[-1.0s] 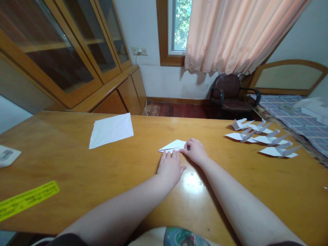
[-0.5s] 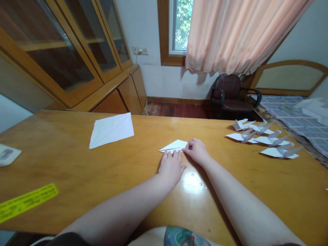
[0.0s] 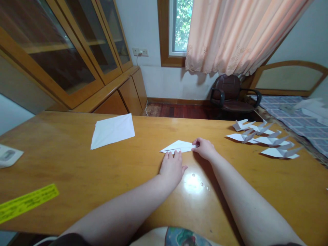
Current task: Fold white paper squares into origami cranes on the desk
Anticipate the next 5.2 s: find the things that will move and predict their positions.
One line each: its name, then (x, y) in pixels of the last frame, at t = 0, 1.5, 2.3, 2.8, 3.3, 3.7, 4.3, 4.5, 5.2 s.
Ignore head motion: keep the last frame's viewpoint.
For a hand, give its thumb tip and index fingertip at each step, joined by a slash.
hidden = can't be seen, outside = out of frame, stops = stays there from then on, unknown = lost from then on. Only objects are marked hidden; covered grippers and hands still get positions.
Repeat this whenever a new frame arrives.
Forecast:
left hand: (186, 167)/(180, 152) (179, 156)/(177, 147) (177, 154)/(177, 145) (174, 150)/(177, 149) (177, 151)/(177, 152) (179, 152)/(180, 153) (176, 150)/(176, 152) stops
right hand: (193, 149)/(194, 145) (184, 150)/(180, 148) (183, 150)/(180, 147) (182, 149)/(183, 150) (181, 150)/(183, 152) (181, 151)/(182, 153) (182, 150)/(183, 152) stops

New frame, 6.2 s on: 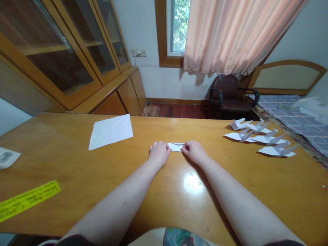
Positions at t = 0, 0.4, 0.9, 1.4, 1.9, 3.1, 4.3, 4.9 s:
left hand: (170, 149)/(169, 150) (175, 156)/(176, 151) (184, 164)/(180, 150) (184, 164)/(180, 150) (185, 165)/(181, 151) (182, 163)/(176, 148) (178, 161)/(172, 151) (176, 152)/(179, 151)
right hand: (182, 149)/(185, 152) (182, 149)/(184, 151) (182, 149)/(187, 152) (188, 150)/(193, 151) (178, 151)/(175, 142) (177, 154)/(179, 142) (190, 151)/(183, 141) (181, 148)/(180, 149)

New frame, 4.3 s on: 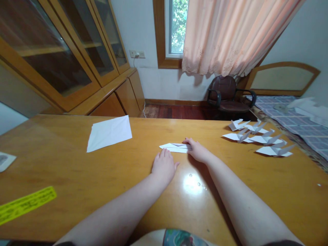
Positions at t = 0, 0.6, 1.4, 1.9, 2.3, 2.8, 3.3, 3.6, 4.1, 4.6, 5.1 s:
partly folded white paper crane: (177, 148) (178, 149) (178, 151) (178, 151) (179, 152) (177, 154) (177, 156) (177, 152) (177, 154) (176, 146) (179, 144)
left hand: (177, 162)/(171, 152) (175, 153)/(178, 152) (179, 155)/(177, 156) (178, 155)/(178, 154) (178, 155)/(177, 153) (177, 152)/(177, 151) (178, 153)/(176, 153) (175, 151)/(174, 150) (176, 152)/(175, 152) (173, 146)/(171, 138) (180, 153)/(178, 148)
right hand: (189, 152)/(182, 142) (180, 149)/(179, 150) (181, 150)/(180, 149) (181, 150)/(180, 149) (180, 150)/(180, 150) (179, 153)/(178, 153) (176, 154)/(178, 155) (179, 150)/(181, 152) (177, 153)/(180, 154) (181, 147)/(182, 148) (179, 146)/(179, 146)

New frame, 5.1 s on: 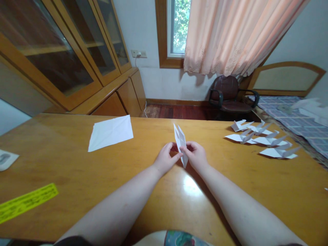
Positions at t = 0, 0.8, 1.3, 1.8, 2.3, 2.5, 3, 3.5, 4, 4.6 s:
partly folded white paper crane: (181, 145) (181, 150) (179, 156) (182, 155) (183, 154) (183, 154) (184, 154) (183, 155) (177, 151) (178, 153)
left hand: (182, 154)/(180, 149) (180, 150)/(177, 148) (179, 148)/(178, 151) (178, 149)/(179, 148) (177, 155)/(181, 148) (178, 156)/(181, 148) (178, 155)/(181, 148) (180, 155)/(182, 152) (176, 148)/(177, 148) (177, 147)/(174, 150)
right hand: (181, 147)/(181, 147) (180, 148)/(180, 147) (180, 148)/(180, 154) (183, 144)/(183, 151) (184, 143)/(184, 150) (184, 143)/(184, 150) (184, 143)/(184, 150) (182, 144)/(183, 152) (184, 145)/(181, 139) (180, 148)/(182, 150)

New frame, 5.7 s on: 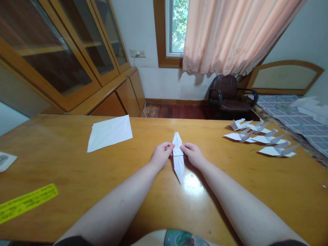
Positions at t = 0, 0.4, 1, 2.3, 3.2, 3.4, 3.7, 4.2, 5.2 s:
partly folded white paper crane: (178, 156) (178, 156) (179, 159) (181, 152) (184, 154) (176, 143) (174, 141) (177, 146) (178, 155)
left hand: (175, 145)/(174, 149) (175, 145)/(172, 151) (178, 148)/(174, 153) (170, 144)/(169, 135) (176, 150)/(182, 146) (173, 146)/(176, 146) (174, 144)/(175, 144) (177, 147)/(176, 142) (177, 148)/(177, 145)
right hand: (179, 146)/(181, 153) (179, 147)/(181, 154) (182, 146)/(185, 154) (181, 145)/(182, 151) (182, 144)/(182, 151) (185, 140)/(185, 149) (182, 146)/(181, 142) (180, 148)/(178, 147) (181, 147)/(180, 147)

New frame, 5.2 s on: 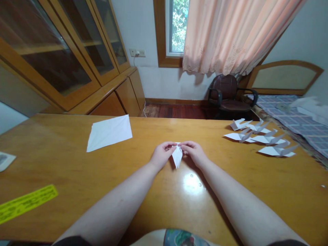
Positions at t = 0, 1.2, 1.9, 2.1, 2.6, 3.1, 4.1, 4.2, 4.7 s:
left hand: (177, 148)/(177, 145) (176, 147)/(175, 142) (179, 153)/(176, 140) (179, 152)/(177, 140) (175, 146)/(176, 142) (175, 145)/(176, 143) (175, 145)/(174, 141) (174, 145)/(173, 140) (177, 148)/(173, 147)
right hand: (181, 147)/(180, 147) (180, 147)/(182, 150) (181, 145)/(184, 150) (180, 146)/(184, 150) (179, 147)/(183, 150) (179, 148)/(184, 151) (176, 154)/(179, 147) (177, 152)/(180, 148) (182, 145)/(183, 146)

